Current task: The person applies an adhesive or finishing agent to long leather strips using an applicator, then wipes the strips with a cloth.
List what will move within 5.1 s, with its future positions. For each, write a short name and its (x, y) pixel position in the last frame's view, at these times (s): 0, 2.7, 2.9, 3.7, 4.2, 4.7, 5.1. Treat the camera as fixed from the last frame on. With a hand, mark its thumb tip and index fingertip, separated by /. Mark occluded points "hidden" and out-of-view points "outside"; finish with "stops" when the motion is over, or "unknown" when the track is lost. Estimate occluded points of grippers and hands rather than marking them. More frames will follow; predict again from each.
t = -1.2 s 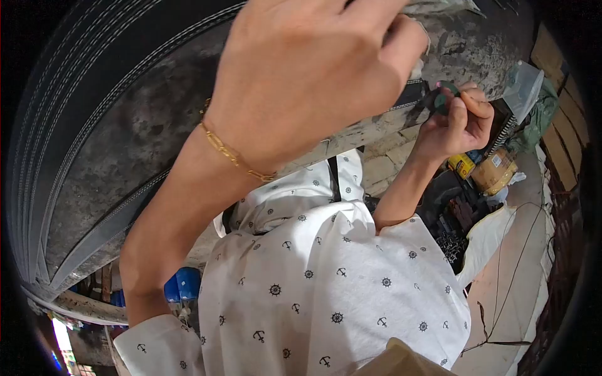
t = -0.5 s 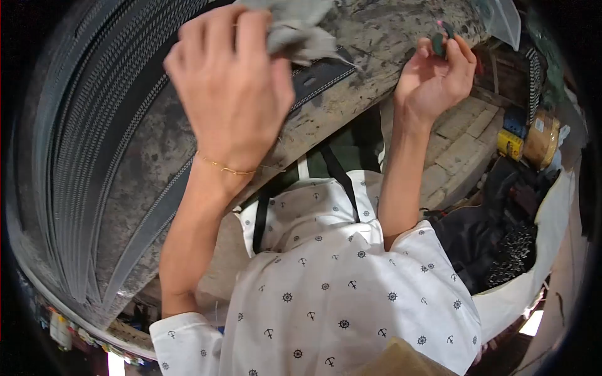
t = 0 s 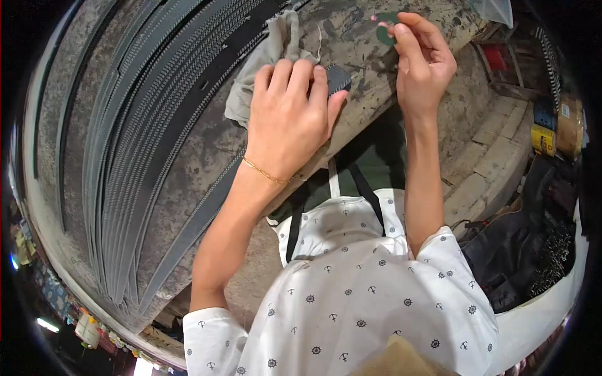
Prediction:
grey cloth rag: (268, 56) (267, 56) (267, 56) (269, 55) (270, 54) (278, 43) (323, 49)
green applicator with pink tip: (387, 27) (353, 69) (353, 69) (352, 69) (358, 65) (398, 46) (445, 55)
long black stitched leather strip: (224, 185) (217, 192) (217, 192) (218, 191) (217, 190) (208, 206) (208, 206)
left hand: (333, 91)/(323, 74) (321, 91)/(320, 79) (321, 91)/(320, 79) (327, 94)/(318, 80) (327, 95)/(318, 80) (283, 74)/(290, 55) (338, 96)/(353, 83)
right hand: (405, 28)/(404, 16) (365, 61)/(361, 55) (365, 60)/(362, 54) (363, 61)/(362, 54) (368, 57)/(367, 51) (412, 42)/(414, 34) (459, 61)/(456, 50)

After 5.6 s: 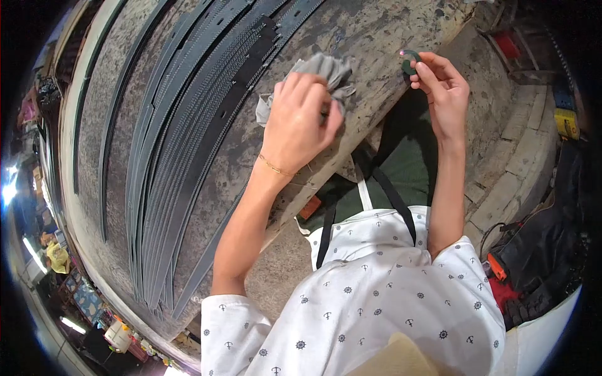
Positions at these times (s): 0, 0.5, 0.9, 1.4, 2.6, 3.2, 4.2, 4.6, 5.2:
grey cloth rag: (318, 73) (297, 58) (266, 54) (295, 79) (304, 89) (323, 73) (292, 71) (325, 74) (241, 74)
green applicator with pink tip: (409, 63) (421, 61) (403, 67) (366, 52) (343, 84) (388, 50) (401, 76) (403, 45) (365, 37)
left hand: (329, 100)/(320, 96) (314, 99)/(309, 78) (251, 87)/(265, 60) (328, 112)/(308, 90) (326, 114)/(303, 98) (332, 107)/(331, 84) (298, 88)/(291, 63) (335, 115)/(344, 95) (267, 88)/(276, 74)
right hand: (421, 64)/(418, 51) (429, 61)/(427, 56) (412, 81)/(405, 76) (378, 54)/(377, 39) (350, 77)/(347, 71) (406, 55)/(400, 40) (412, 94)/(403, 83) (395, 62)/(403, 47) (362, 48)/(367, 35)

